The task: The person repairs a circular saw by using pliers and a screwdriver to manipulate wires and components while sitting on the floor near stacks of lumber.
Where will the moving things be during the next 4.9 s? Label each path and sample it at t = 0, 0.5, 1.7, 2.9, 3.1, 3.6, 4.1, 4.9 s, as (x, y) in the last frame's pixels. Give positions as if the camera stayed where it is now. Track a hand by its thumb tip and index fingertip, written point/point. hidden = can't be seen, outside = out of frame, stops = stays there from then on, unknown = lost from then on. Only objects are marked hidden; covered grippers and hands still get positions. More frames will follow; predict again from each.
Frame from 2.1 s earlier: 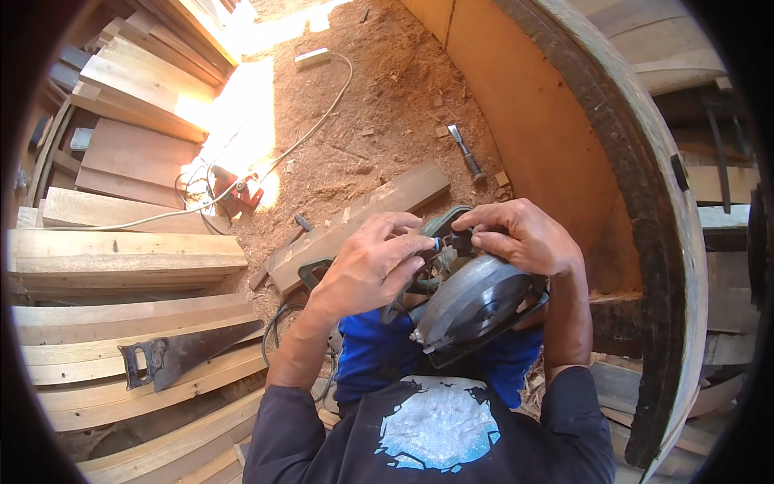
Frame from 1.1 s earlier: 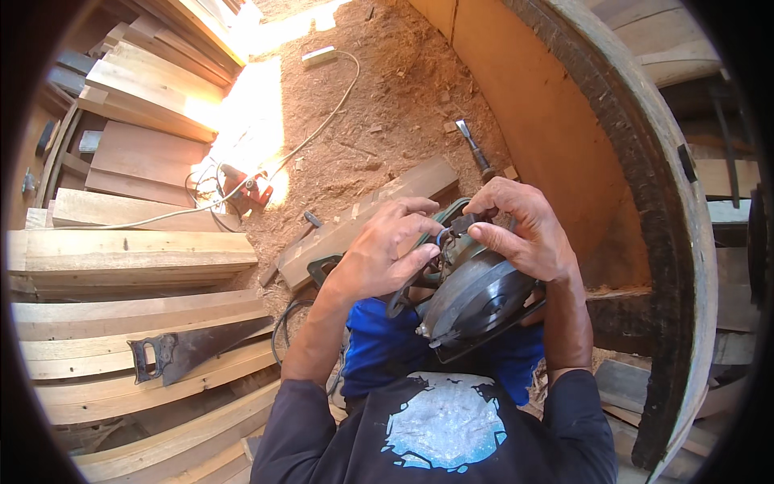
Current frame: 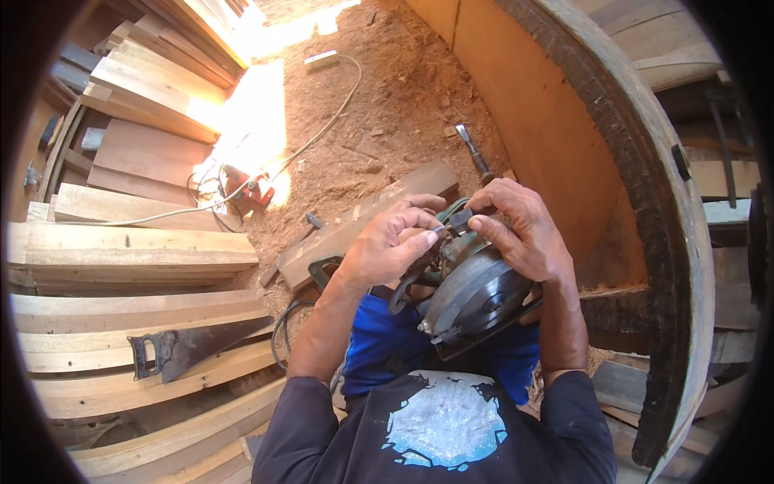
left hand: (433, 241)/(441, 236) (427, 228)/(437, 226) (425, 228)/(430, 224) (448, 240)/(446, 235) (448, 241)/(447, 235) (416, 237)/(428, 217) (417, 259)/(422, 227) (413, 260)/(420, 229)
right hand: (474, 225)/(476, 210) (464, 237)/(463, 210) (474, 240)/(473, 234) (492, 210)/(477, 195) (482, 222)/(470, 206) (484, 218)/(472, 209) stops

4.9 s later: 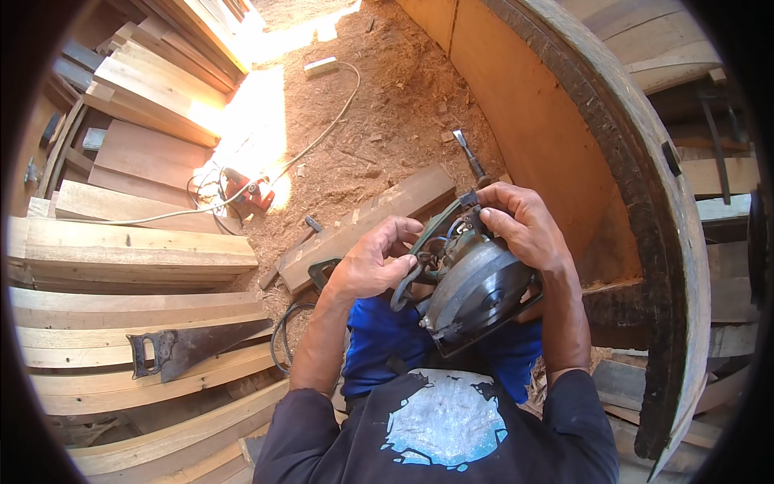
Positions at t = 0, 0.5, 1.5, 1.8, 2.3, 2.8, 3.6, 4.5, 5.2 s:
right hand: (484, 214)/(475, 206) (484, 214)/(473, 207) (481, 215)/(477, 213) (481, 215)/(477, 212) (474, 210)/(474, 204) (461, 239)/(452, 228) (477, 226)/(477, 218) (481, 229)/(480, 221) (484, 230)/(482, 222)

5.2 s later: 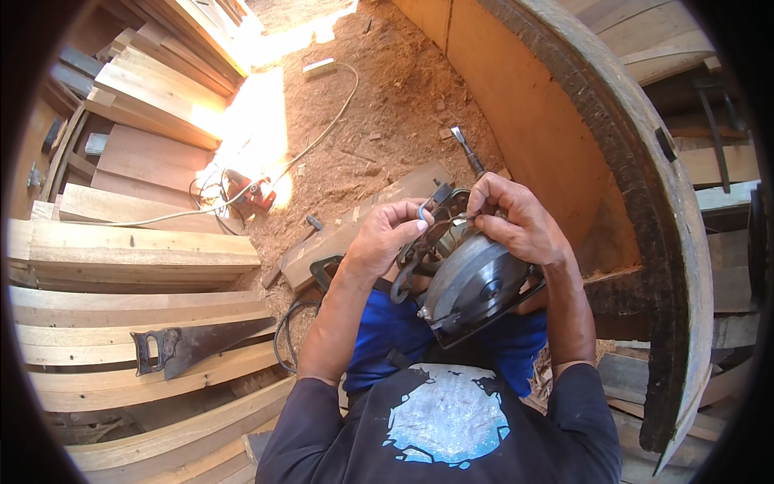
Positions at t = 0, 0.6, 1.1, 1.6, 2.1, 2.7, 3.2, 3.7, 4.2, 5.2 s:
circular saw: (472, 271) (472, 271) (471, 271) (470, 270) (471, 271) (472, 271) (471, 273) (457, 287) (454, 299) (473, 268)
left hand: (422, 224)/(429, 219) (423, 225)/(428, 222) (423, 228)/(427, 221) (423, 226)/(427, 220) (423, 224)/(427, 218) (416, 231)/(427, 216) (423, 249)/(435, 240) (411, 245)/(436, 224) (416, 239)/(432, 217) (419, 253)/(430, 245)
right hand: (480, 220)/(477, 212) (479, 222)/(475, 213) (481, 219)/(478, 211) (480, 219)/(477, 212) (477, 221)/(475, 212) (475, 220)/(473, 211) (474, 221)/(473, 214) (454, 244)/(450, 230) (442, 263)/(439, 254) (512, 190)/(501, 187)

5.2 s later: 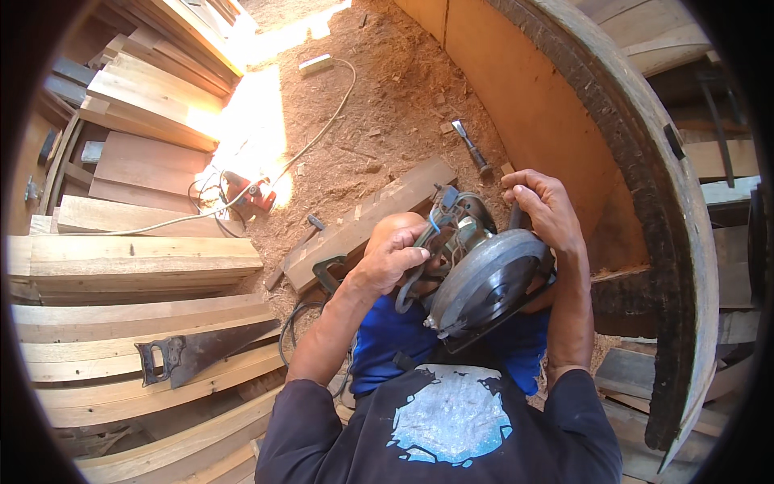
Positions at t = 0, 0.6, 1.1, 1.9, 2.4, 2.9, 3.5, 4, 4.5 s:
circular saw: (479, 269) (476, 264) (422, 270) (423, 277) (355, 290) (389, 281) (451, 272) (470, 268) (467, 280)
screwdriver with clear and red handle: hidden hidden hidden hidden hidden hidden (552, 193) (531, 246) (498, 260)
left hand: (424, 255)/(435, 246) (419, 231)/(439, 228) (305, 244)/(341, 231) (295, 252)/(332, 234) (249, 277)/(269, 254) (270, 260)/(299, 238) (383, 222)/(406, 235) (422, 225)/(426, 243) (421, 248)/(434, 236)
right hand: (518, 188)/(506, 185) (508, 191)/(503, 192) (478, 208)/(481, 206) (464, 225)/(467, 218) (447, 246)/(449, 236) (454, 235)/(457, 223) (563, 222)/(565, 193) (566, 289)/(562, 251) (546, 285)/(537, 252)

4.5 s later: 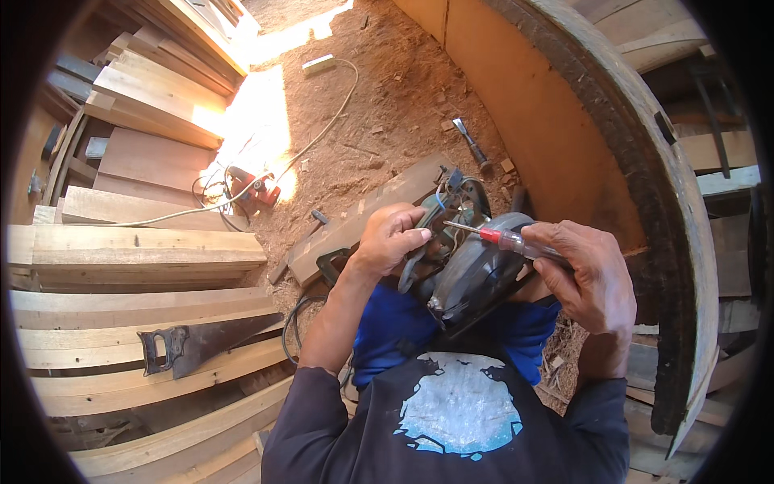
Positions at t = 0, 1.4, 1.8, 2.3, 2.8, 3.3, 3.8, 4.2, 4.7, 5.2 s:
circular saw: (469, 266) (464, 267) (463, 263) (463, 262) (463, 259) (472, 253) (455, 262) (457, 255) (455, 262) (460, 255)
screwdriver with clear and red handle: (499, 238) (468, 249) (462, 246) (461, 243) (459, 237) (477, 227) (493, 247) (499, 240) (503, 243) (509, 237)
left hand: (424, 234)/(436, 224) (430, 233)/(425, 231) (430, 238)/(433, 225) (429, 234)/(434, 223) (429, 231)/(433, 218) (434, 216)/(445, 207) (447, 213)/(458, 207) (457, 197)/(460, 205) (451, 213)/(457, 211) (450, 206)/(454, 209)
right hand: (547, 261)/(536, 229) (515, 267)/(492, 248) (521, 269)/(487, 246) (512, 267)/(490, 244) (505, 258)/(491, 240) (520, 244)/(516, 220) (538, 276)/(520, 240) (537, 275)/(520, 235) (551, 276)/(521, 246) (555, 273)/(531, 241)

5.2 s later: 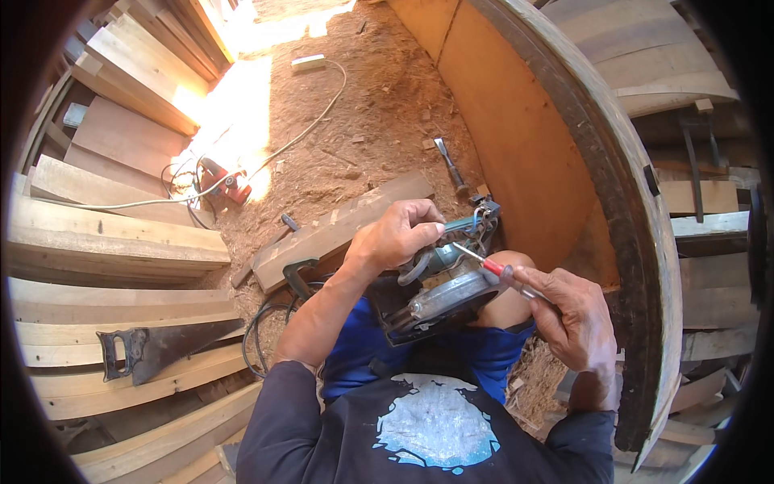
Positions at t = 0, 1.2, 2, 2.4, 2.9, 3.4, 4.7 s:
screwdriver with clear and red handle: (498, 271) (570, 230) (437, 219) (451, 225) (493, 279) (487, 265) (456, 221)
left hand: (436, 231)/(438, 234) (427, 239)/(445, 226) (422, 235)/(434, 224) (423, 235)/(438, 226) (440, 238)/(432, 246) (435, 226)/(433, 237) (423, 248)/(423, 231)
right hand: (539, 309)/(520, 277) (549, 279)/(542, 243) (447, 246)/(464, 232) (473, 251)/(477, 226) (530, 309)/(521, 281) (519, 298)/(508, 274) (466, 253)/(467, 238)

